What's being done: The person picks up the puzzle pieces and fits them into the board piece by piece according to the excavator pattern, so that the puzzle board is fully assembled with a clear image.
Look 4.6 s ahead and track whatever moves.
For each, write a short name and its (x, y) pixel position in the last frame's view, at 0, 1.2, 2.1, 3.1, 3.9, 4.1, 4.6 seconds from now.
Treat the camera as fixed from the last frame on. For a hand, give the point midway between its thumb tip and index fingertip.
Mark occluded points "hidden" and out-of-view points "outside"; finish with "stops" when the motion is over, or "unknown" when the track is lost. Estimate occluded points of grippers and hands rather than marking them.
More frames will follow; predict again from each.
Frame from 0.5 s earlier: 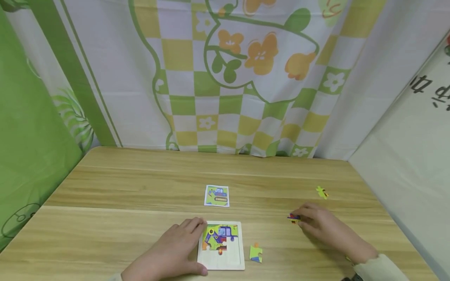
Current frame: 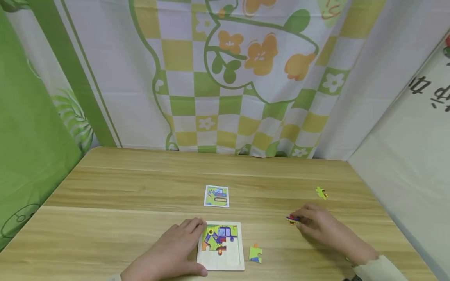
purple and red striped puzzle piece: (294, 219) (278, 222) (239, 241) (231, 243) stops
right hand: (296, 220) (281, 223) (244, 242) (234, 244) (235, 245) (238, 246) (258, 251)

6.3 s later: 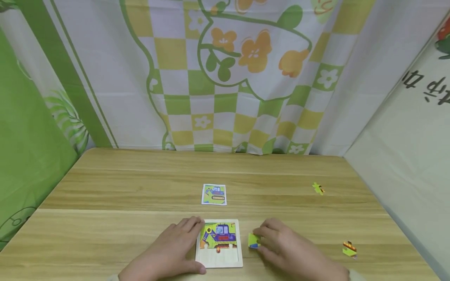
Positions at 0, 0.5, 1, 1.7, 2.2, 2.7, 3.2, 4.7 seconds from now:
green puzzle piece with blue corner: (254, 241) (239, 246) (215, 251) (205, 255) stops
right hand: (257, 241) (243, 245) (221, 249) (213, 253) (212, 255) (210, 255) (231, 232) (320, 188)

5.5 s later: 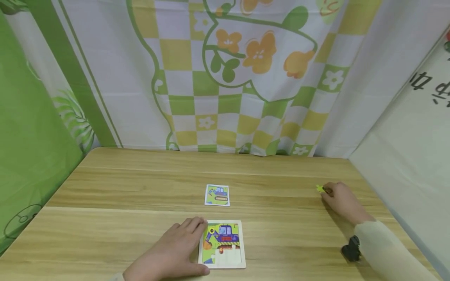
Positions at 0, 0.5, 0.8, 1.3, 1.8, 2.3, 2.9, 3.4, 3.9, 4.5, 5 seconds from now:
lime green puzzle piece with dark track end: (321, 189) (321, 188) (316, 189) (293, 198) (270, 213) (250, 234) (227, 254) (221, 256) stops
right hand: (324, 190) (323, 190) (318, 191) (296, 200) (274, 214) (254, 234) (231, 256) (225, 258) (223, 259) (223, 259) (248, 253)

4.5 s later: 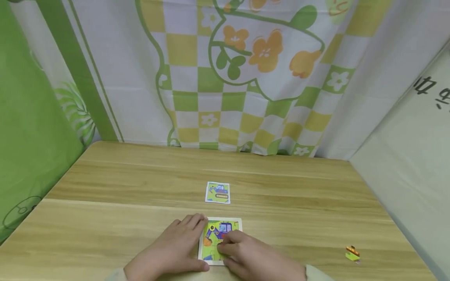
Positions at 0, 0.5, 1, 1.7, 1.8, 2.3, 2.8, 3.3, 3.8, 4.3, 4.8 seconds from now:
green puzzle piece with orange track stripe: (352, 254) (352, 254) (352, 254) (352, 253) (352, 254) (351, 255) (352, 255) (352, 254) (353, 247) (326, 245) (299, 241)
right hand: (224, 256) (249, 251) (304, 241) (346, 252) (346, 252) (350, 254) (350, 253) (351, 255) (351, 250) (324, 247) (297, 240)

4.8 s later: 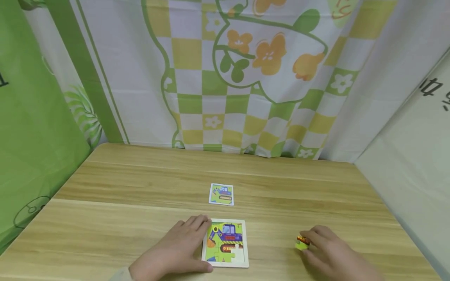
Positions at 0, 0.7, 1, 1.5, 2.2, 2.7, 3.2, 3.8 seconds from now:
green puzzle piece with orange track stripe: (303, 243) (272, 242) (254, 250) (239, 253) stops
right hand: (301, 242) (271, 242) (255, 250) (241, 254) (238, 255) (238, 255) (237, 256) (240, 240)

